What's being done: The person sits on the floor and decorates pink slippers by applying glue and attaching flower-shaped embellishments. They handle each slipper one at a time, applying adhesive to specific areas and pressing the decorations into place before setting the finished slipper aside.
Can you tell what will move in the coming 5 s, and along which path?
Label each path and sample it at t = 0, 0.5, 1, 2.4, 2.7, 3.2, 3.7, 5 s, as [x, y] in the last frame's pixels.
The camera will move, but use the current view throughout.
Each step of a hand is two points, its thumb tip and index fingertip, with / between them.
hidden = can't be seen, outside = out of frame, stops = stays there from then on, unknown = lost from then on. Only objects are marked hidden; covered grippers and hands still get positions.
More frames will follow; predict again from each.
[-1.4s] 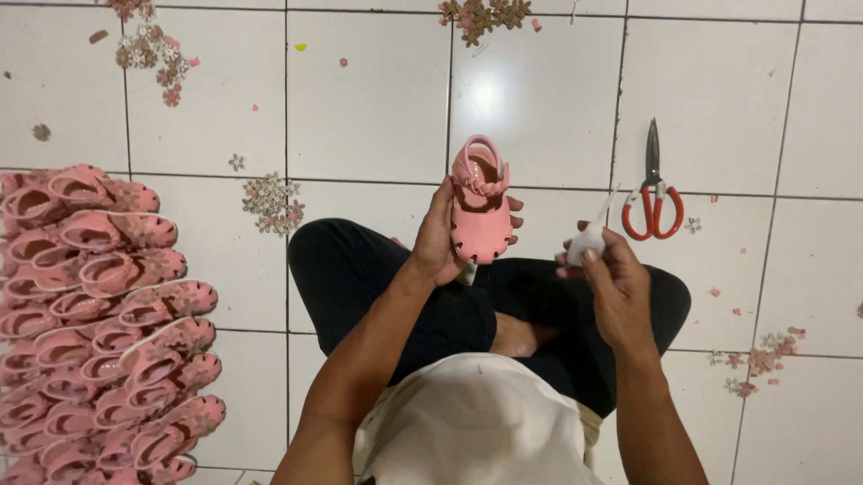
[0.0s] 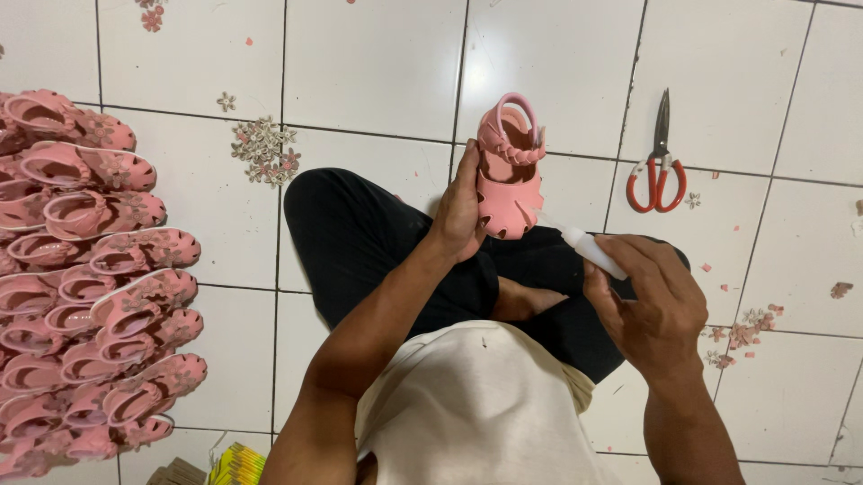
pink child's slipper: [510, 170] [512, 173] [513, 175] [507, 174] [508, 177] [507, 176] [485, 157] [288, 169]
small white glue bottle: [593, 252] [591, 253] [593, 257] [590, 254] [586, 253] [591, 251] [587, 157] [536, 100]
left hand: [468, 146]/[509, 141] [472, 148]/[512, 145] [471, 151]/[509, 145] [466, 152]/[502, 148] [467, 153]/[504, 150] [466, 152]/[504, 148] [448, 131]/[495, 135] [242, 178]/[271, 144]
right hand: [591, 253]/[606, 239] [589, 256]/[606, 243] [592, 260]/[609, 247] [587, 256]/[604, 245] [583, 257]/[602, 244] [584, 254]/[601, 241] [574, 164]/[588, 154] [373, 119]/[372, 107]

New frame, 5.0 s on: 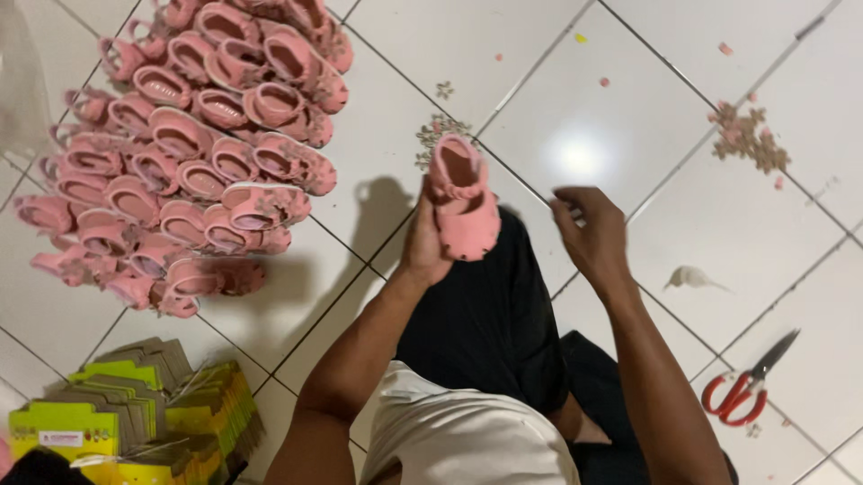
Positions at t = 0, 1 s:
pink child's slipper: [462, 199] [387, 184]
left hand: [423, 182]/[462, 168] [350, 173]/[382, 160]
right hand: [556, 205]/[560, 193] [421, 161]/[426, 150]

